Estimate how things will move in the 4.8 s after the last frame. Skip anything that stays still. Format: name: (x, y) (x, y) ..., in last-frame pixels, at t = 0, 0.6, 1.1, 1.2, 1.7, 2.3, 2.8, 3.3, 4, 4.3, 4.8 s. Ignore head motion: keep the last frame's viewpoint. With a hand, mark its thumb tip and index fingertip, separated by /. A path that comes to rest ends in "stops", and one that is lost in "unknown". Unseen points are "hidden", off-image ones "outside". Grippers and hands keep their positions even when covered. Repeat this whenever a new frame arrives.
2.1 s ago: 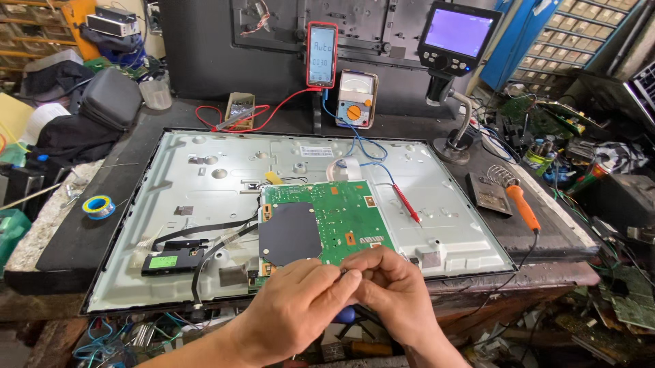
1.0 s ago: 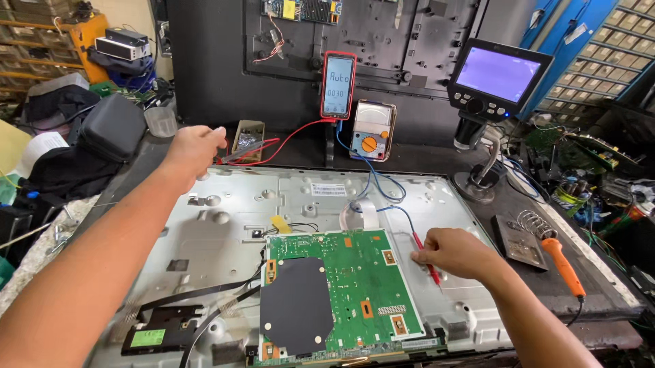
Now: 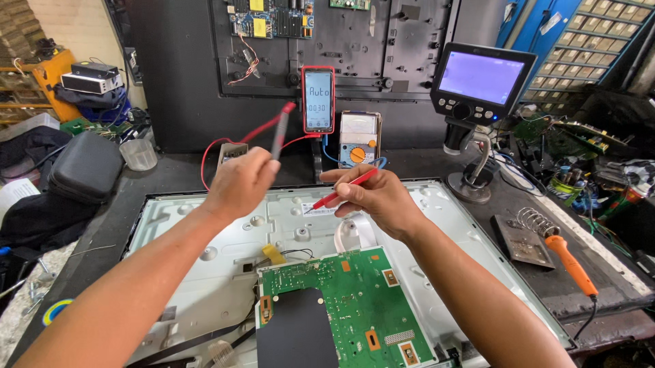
red multimeter probe: (344, 189) (337, 190) (342, 210) (340, 211) (328, 211) (357, 162) (367, 101) (350, 93) stops
gray multimeter probe: (278, 138) (356, 170) (346, 182) (343, 182) (333, 182) (362, 153) (379, 97) (361, 88) (358, 87) stops
left hand: (277, 163)/(269, 161) (274, 209)/(278, 205) (295, 206)/(296, 210) (295, 202)/(295, 209) (297, 196)/(304, 201) (297, 198)/(299, 196) (287, 201)/(294, 202) (285, 201)/(291, 203) (281, 113)/(279, 98) (291, 114)/(287, 95) (302, 117)/(293, 93)
right hand: (338, 188)/(337, 186) (326, 193)/(327, 191) (325, 227)/(324, 220) (324, 229)/(321, 222) (323, 227)/(317, 218) (329, 168)/(334, 173) (343, 109)/(348, 101) (322, 97)/(333, 89) (326, 101)/(331, 89) (331, 100)/(330, 90) (330, 97)/(330, 90)

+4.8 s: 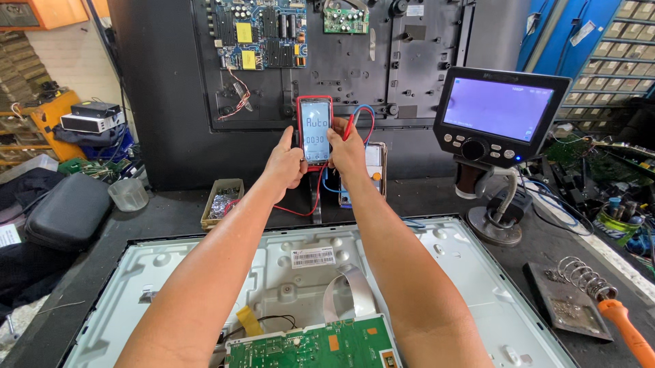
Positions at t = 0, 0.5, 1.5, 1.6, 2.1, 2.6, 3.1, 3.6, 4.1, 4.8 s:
red multimeter probe: (348, 128) (347, 124) (347, 216) (349, 228) (350, 234) (325, 174) (299, 172) (352, 206) (344, 255) (346, 245)
left hand: (298, 156)/(291, 129) (293, 161)/(286, 131) (295, 221)/(293, 209) (301, 233)/(301, 230) (304, 246)/(308, 241) (299, 250)/(304, 247) (298, 255)/(304, 253) (308, 254)/(308, 248) (312, 267)/(309, 254) (307, 263)/(305, 252)
right hand: (332, 131)/(331, 123) (332, 127)/(328, 121) (356, 160)/(320, 200) (354, 175)/(316, 210) (330, 225)/(329, 229) (318, 195)/(313, 174) (296, 189)/(296, 160) (318, 215)/(325, 204) (327, 285)/(324, 275) (315, 255)/(319, 237)

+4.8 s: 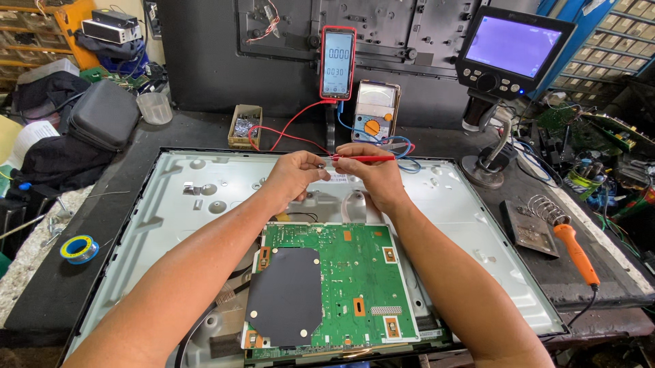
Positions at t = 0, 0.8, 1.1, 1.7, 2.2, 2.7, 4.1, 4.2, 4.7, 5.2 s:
right hand: (337, 163)/(339, 151) (331, 169)/(335, 157) stops

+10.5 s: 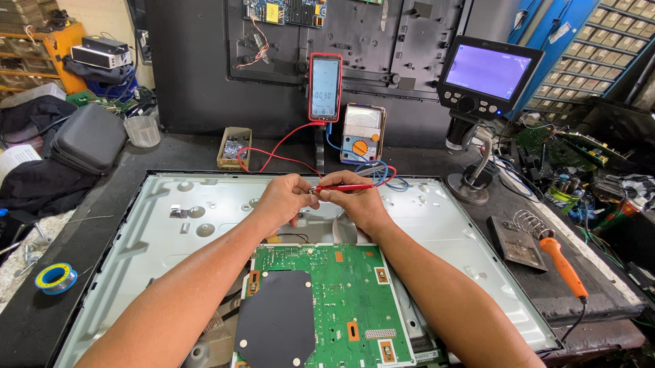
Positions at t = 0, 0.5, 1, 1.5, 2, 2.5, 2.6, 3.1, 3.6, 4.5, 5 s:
red multimeter probe: (344, 187) (345, 187) (344, 188) (344, 187) (344, 188) (344, 187) (344, 187) (345, 187) (354, 182) (359, 180) (362, 179)
gray multimeter probe: (364, 172) (365, 172) (364, 171) (364, 172) (364, 171) (364, 172) (364, 172) (365, 172) (374, 170) (378, 169) hidden
left hand: (317, 200)/(314, 194) (316, 200)/(314, 194) (317, 201)/(314, 194) (317, 200)/(314, 194) (316, 200)/(314, 194) (315, 200)/(314, 195) (316, 200)/(315, 195) (317, 200)/(314, 194) (313, 196)/(314, 196) (305, 179)/(308, 173) (317, 175)/(315, 164)
right hand: (320, 195)/(322, 182) (320, 194)/(322, 181) (320, 195)/(322, 183) (319, 194)/(321, 183) (319, 195)/(322, 183) (319, 196)/(322, 184) (320, 196)/(323, 184) (319, 196)/(322, 184) (328, 185)/(330, 175) (333, 180)/(335, 169) (337, 177)/(341, 161)

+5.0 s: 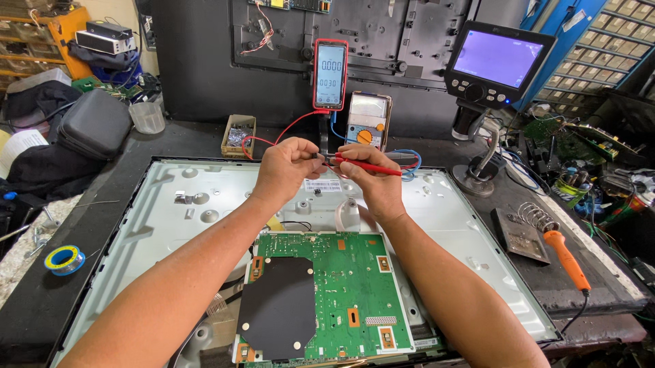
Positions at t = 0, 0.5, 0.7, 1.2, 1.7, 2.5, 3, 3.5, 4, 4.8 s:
right hand: (341, 165)/(346, 149) (339, 167)/(343, 153) (338, 166)/(342, 152) (339, 165)/(343, 157) (338, 167)/(341, 158) (334, 169)/(337, 160) stops

